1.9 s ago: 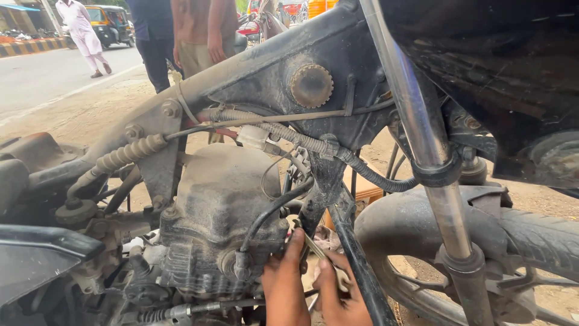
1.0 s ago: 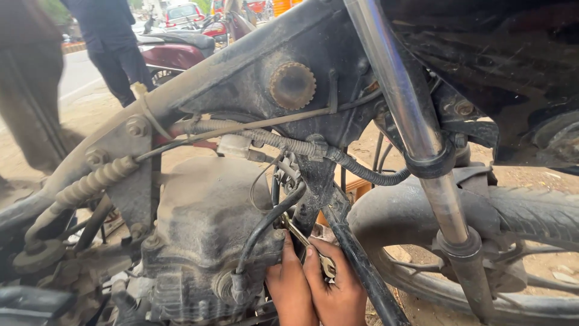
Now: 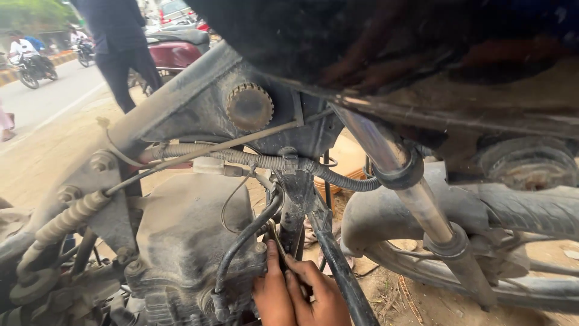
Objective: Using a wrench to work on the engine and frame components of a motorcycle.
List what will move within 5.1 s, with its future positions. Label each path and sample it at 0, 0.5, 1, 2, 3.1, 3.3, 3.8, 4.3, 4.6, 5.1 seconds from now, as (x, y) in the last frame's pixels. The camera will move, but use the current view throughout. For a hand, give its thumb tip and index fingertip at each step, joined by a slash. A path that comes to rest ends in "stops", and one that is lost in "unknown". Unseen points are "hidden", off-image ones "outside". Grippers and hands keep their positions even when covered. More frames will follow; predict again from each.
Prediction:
metal wrench: (284, 256) (287, 271) (291, 251) (285, 241) (286, 254) (286, 250) (288, 244) (290, 270) (290, 260) (287, 255)
left hand: (272, 250)/(278, 257) (272, 269)/(263, 251) (290, 272)/(274, 243) (272, 257)/(276, 246) (266, 243)/(276, 243) (271, 245)/(275, 239) (272, 250)/(290, 254) (272, 257)/(287, 255) (270, 250)/(287, 251) (270, 252)/(279, 245)
right hand: (289, 277)/(289, 263) (297, 293)/(300, 283) (288, 263)/(292, 249) (285, 250)/(279, 233) (291, 267)/(291, 251) (290, 262)/(288, 247) (291, 254)/(287, 242) (297, 289)/(299, 275) (293, 277)/(298, 263) (292, 269)/(295, 257)

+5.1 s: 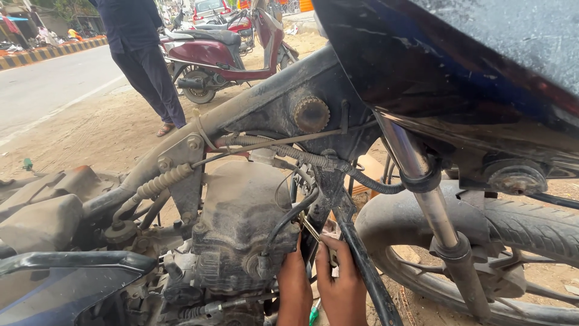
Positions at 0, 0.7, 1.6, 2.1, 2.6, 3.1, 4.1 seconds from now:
metal wrench: (317, 236) (309, 218) (321, 244) (319, 236) (317, 215) (317, 252) (315, 228)
left hand: (294, 236)/(300, 232) (299, 240)/(310, 232) (295, 235)/(298, 234) (296, 234)/(299, 229) (304, 238)/(312, 236) (293, 235)/(294, 232) (298, 242)/(303, 241)
right hand: (319, 249)/(323, 239) (309, 219)/(306, 211) (324, 258)/(326, 246) (322, 246)/(330, 230) (309, 214)/(313, 212) (319, 265)/(325, 260) (312, 235)/(317, 225)

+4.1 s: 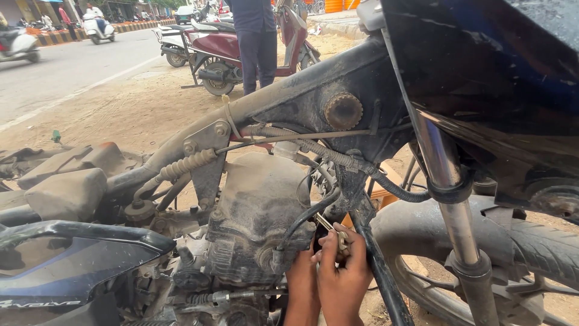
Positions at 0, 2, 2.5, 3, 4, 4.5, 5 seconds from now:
metal wrench: (330, 230) hidden hidden hidden (323, 247) (308, 230) (305, 238)
left hand: (309, 242)/(313, 242) (313, 215)/(304, 222) (306, 214)/(292, 230) (305, 235)/(311, 235) (312, 244)/(316, 244) (309, 235)/(316, 262) (311, 236)/(307, 243)

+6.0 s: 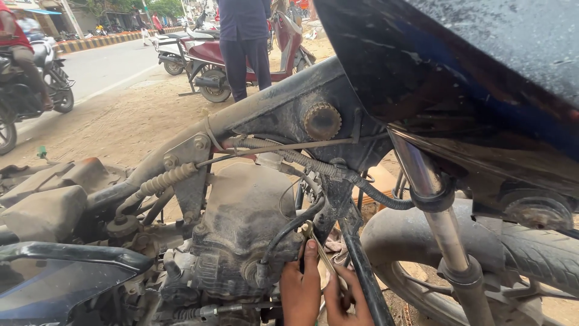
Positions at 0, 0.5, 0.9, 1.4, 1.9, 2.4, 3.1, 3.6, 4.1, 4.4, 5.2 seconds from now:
metal wrench: (326, 260) (324, 256) (324, 252) (318, 250) (318, 288) (321, 247) (319, 235) (324, 236) (316, 269) (316, 269) (322, 247)
left hand: (310, 243)/(318, 259) (308, 241)/(316, 276) (308, 243)/(314, 263) (302, 241)/(317, 277) (303, 244)/(308, 275) (306, 242)/(318, 269) (300, 250)/(309, 248) (307, 251)/(314, 265) (308, 243)/(318, 283) (306, 242)/(314, 274) (303, 245)/(312, 268)
right hand: (329, 280)/(334, 267) (325, 271)/(332, 257) (327, 268)/(330, 254) (320, 261)/(321, 248) (321, 302)/(323, 284) (321, 256)/(325, 240) (321, 239)/(315, 226) (327, 248)/(319, 245) (316, 284)/(323, 261) (314, 290)/(321, 266) (323, 256)/(325, 241)

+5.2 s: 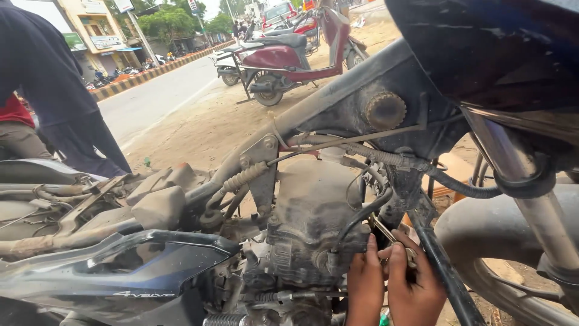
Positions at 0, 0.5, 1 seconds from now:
right hand: (393, 248)/(394, 233) (392, 239)/(391, 227) (398, 236)/(393, 218)

